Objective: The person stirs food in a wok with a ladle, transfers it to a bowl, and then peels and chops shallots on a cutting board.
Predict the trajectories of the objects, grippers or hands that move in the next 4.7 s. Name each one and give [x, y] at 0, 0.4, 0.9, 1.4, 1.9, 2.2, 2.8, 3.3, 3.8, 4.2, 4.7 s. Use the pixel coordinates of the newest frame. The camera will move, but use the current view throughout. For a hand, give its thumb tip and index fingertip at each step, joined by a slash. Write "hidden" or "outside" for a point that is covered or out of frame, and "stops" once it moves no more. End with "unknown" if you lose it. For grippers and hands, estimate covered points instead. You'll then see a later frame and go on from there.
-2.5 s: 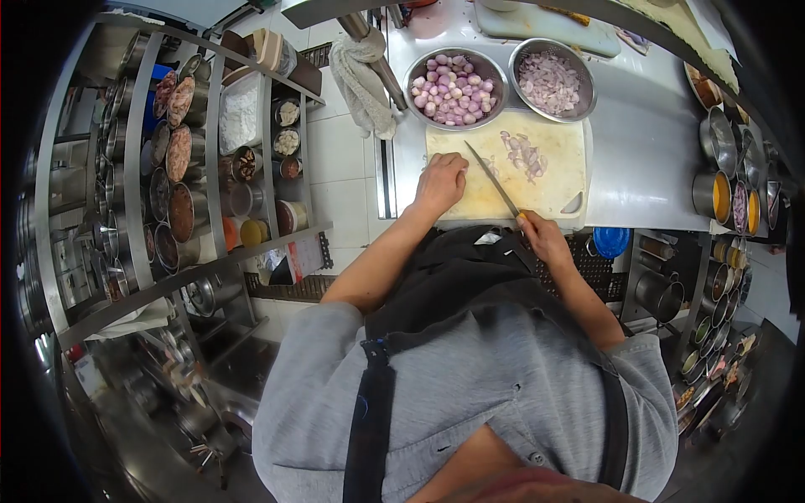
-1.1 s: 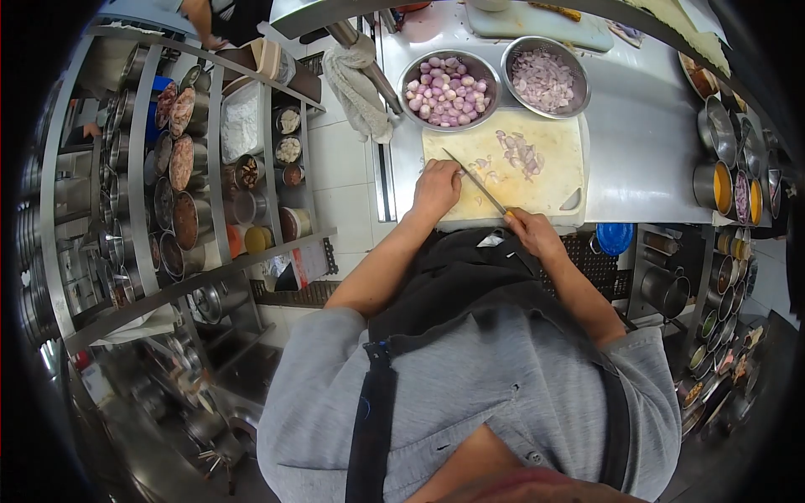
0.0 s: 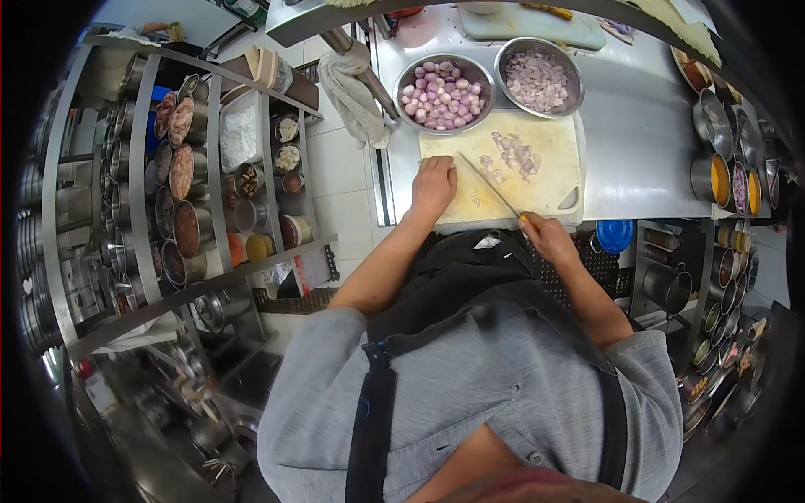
kitchen knife with orange handle: [497, 194] [489, 192] [485, 187] [487, 188] [485, 190] [484, 185] [479, 186] [477, 184] [493, 193] [511, 185] [532, 175]
left hand: [454, 166]/[454, 160] [455, 165]/[455, 159] [454, 164]/[455, 160] [454, 164]/[455, 161] [455, 164]/[455, 162] [455, 164]/[455, 161] [456, 166]/[456, 163] [455, 166]/[453, 163] [456, 166]/[456, 163] [512, 228]/[524, 216] [463, 208]/[484, 162]
right hand: [522, 220]/[523, 213] [512, 219]/[514, 213] [510, 212]/[511, 208] [512, 214]/[512, 209] [511, 215]/[510, 212] [508, 212]/[508, 209] [504, 210]/[507, 213] [503, 208]/[506, 208] [516, 214]/[518, 213] [514, 234]/[514, 229] [546, 207]/[547, 206]

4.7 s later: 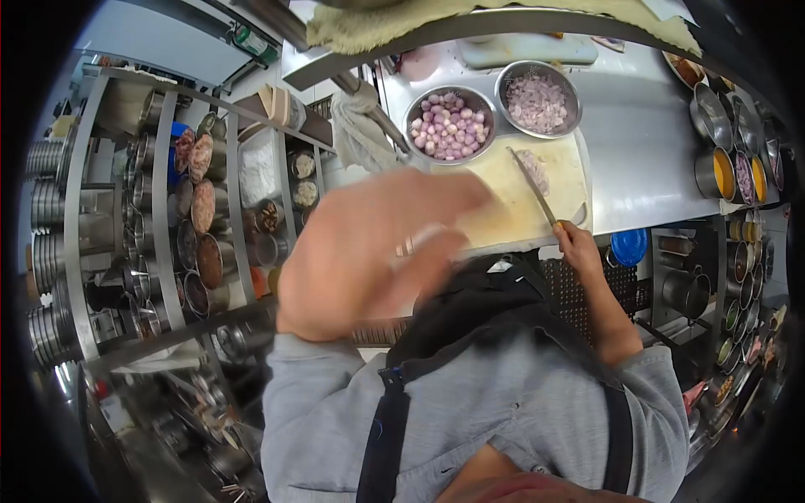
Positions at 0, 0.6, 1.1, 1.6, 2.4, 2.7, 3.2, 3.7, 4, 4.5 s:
kitchen knife with orange handle: [540, 196] [521, 203] [520, 199] [523, 204] [521, 203] [519, 203] [517, 203] [518, 202] [497, 217] [500, 207]
peeled shallot: hidden hidden hidden hidden hidden hidden hidden hidden [426, 115] [447, 193]
left hand: [461, 227]/[472, 185] [447, 216]/[445, 191] [430, 223]/[427, 199] [446, 117]/[444, 103] [453, 106]/[450, 92] [441, 96]/[435, 89] [442, 121]/[440, 111] [441, 118]/[438, 109] [434, 118]/[432, 114] [447, 199]/[450, 193]
right hand: [555, 225]/[556, 225] [541, 228]/[544, 226] [541, 227]/[543, 225] [541, 229]/[543, 224] [541, 229]/[542, 225] [540, 228]/[542, 223] [540, 230]/[542, 224] [540, 229]/[541, 222] [527, 242]/[523, 235] [522, 232]/[525, 232]

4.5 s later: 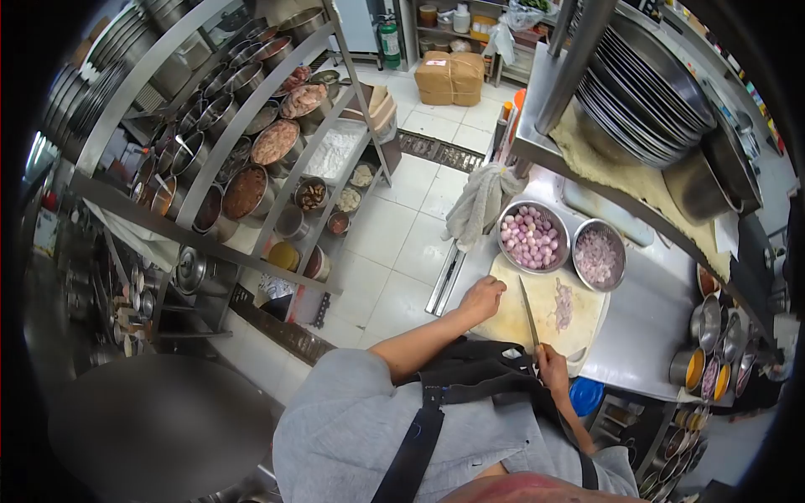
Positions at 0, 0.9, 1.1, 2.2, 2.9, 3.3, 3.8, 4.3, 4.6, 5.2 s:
kitchen knife with orange handle: [531, 319] [526, 322] [526, 320] [527, 319] [517, 320] [513, 321] [512, 318] [507, 310] [506, 306] [502, 305]
peeled shallot: [501, 287] hidden hidden hidden hidden [500, 306] stops
right hand: [538, 346]/[537, 347] [531, 349]/[533, 344] [528, 347]/[530, 342] [531, 346]/[530, 345] [526, 345]/[527, 342] [525, 346]/[525, 345] [524, 340]/[524, 342] [521, 331]/[520, 334] [520, 328]/[519, 329] [516, 325]/[515, 326]

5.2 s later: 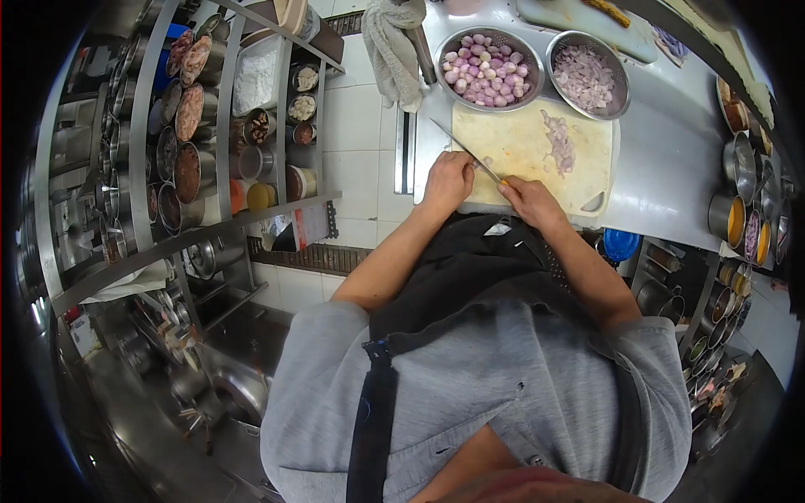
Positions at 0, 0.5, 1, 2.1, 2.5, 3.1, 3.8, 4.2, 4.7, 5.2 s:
kitchen knife with orange handle: [477, 161] [474, 151] [498, 155] [480, 143] [492, 148] [477, 138] [468, 136] [472, 133] [473, 132] [514, 170]
left hand: [469, 165]/[470, 159] [469, 164]/[471, 158] [476, 161]/[476, 155] [474, 162]/[475, 156] [475, 159]/[477, 154] [473, 156]/[475, 153] [473, 156]/[474, 153] [473, 156]/[474, 152] [474, 155]/[475, 153] [493, 87]/[498, 81]

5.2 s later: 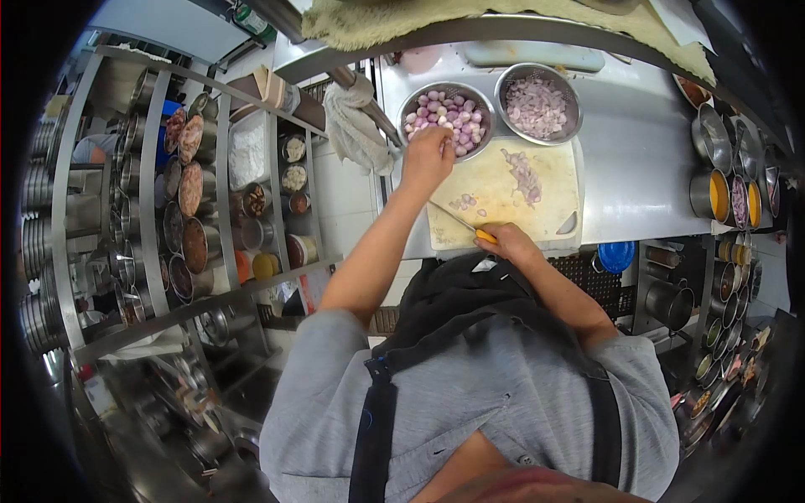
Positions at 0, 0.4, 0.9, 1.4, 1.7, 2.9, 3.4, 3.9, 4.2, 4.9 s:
kitchen knife with orange handle: [455, 218] [496, 198] [492, 202] [453, 227] [450, 196] stops
peeled shallot: hidden hidden hidden hidden [458, 132] [395, 212] [392, 218] [424, 206] [440, 201] [439, 144]
left hand: [447, 141]/[451, 134] [473, 122]/[469, 113] [469, 127]/[468, 111] [462, 115]/[458, 106] [454, 131]/[456, 127] [385, 217]/[396, 207] [386, 229]/[390, 200] [420, 218]/[418, 189] [435, 210]/[435, 183] [406, 194]/[404, 178]
right hand: [477, 238]/[480, 230] [505, 229]/[508, 220] [504, 231]/[506, 221] [502, 232]/[503, 219] [502, 226]/[503, 207] [399, 222]/[397, 206] [403, 226]/[396, 207] [438, 215]/[430, 194] [446, 208]/[444, 192] [439, 137]/[440, 132]

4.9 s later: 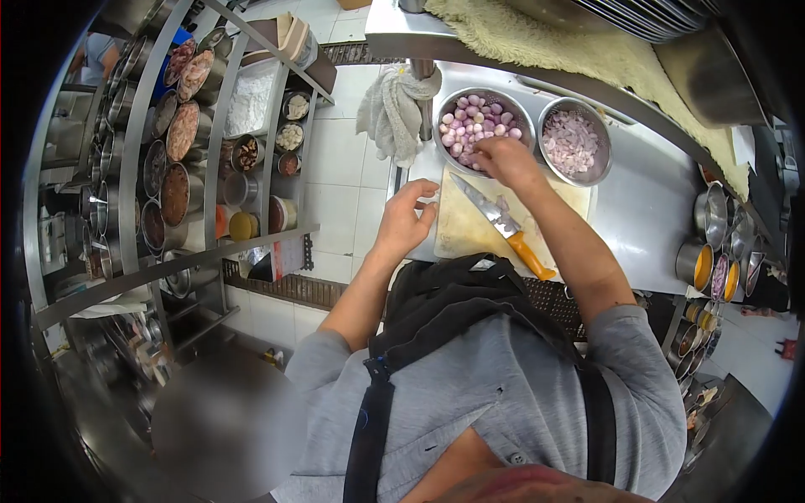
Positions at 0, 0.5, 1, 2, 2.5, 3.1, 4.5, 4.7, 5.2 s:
kitchen knife with orange handle: [503, 225] [503, 225] [503, 225] [495, 228] [485, 236] [480, 238] [469, 223] [468, 223] [487, 224]
peeled shallot: hidden hidden [481, 154] [467, 200] [459, 223] stops
left hand: [433, 201]/[435, 184] [433, 203]/[435, 187] [428, 210]/[429, 194] [460, 226]/[460, 218] [459, 222]/[459, 215] [459, 223]/[462, 218] [460, 223]/[460, 219] [460, 224]/[461, 218] [464, 220]/[463, 211]
right hand: [478, 150]/[480, 144] [508, 129]/[509, 121] [480, 157]/[489, 152] [519, 254]/[522, 230] [497, 259]/[502, 243] [497, 257]/[497, 246] [485, 242]/[485, 234] [482, 241]/[482, 232] [501, 248]/[502, 239]

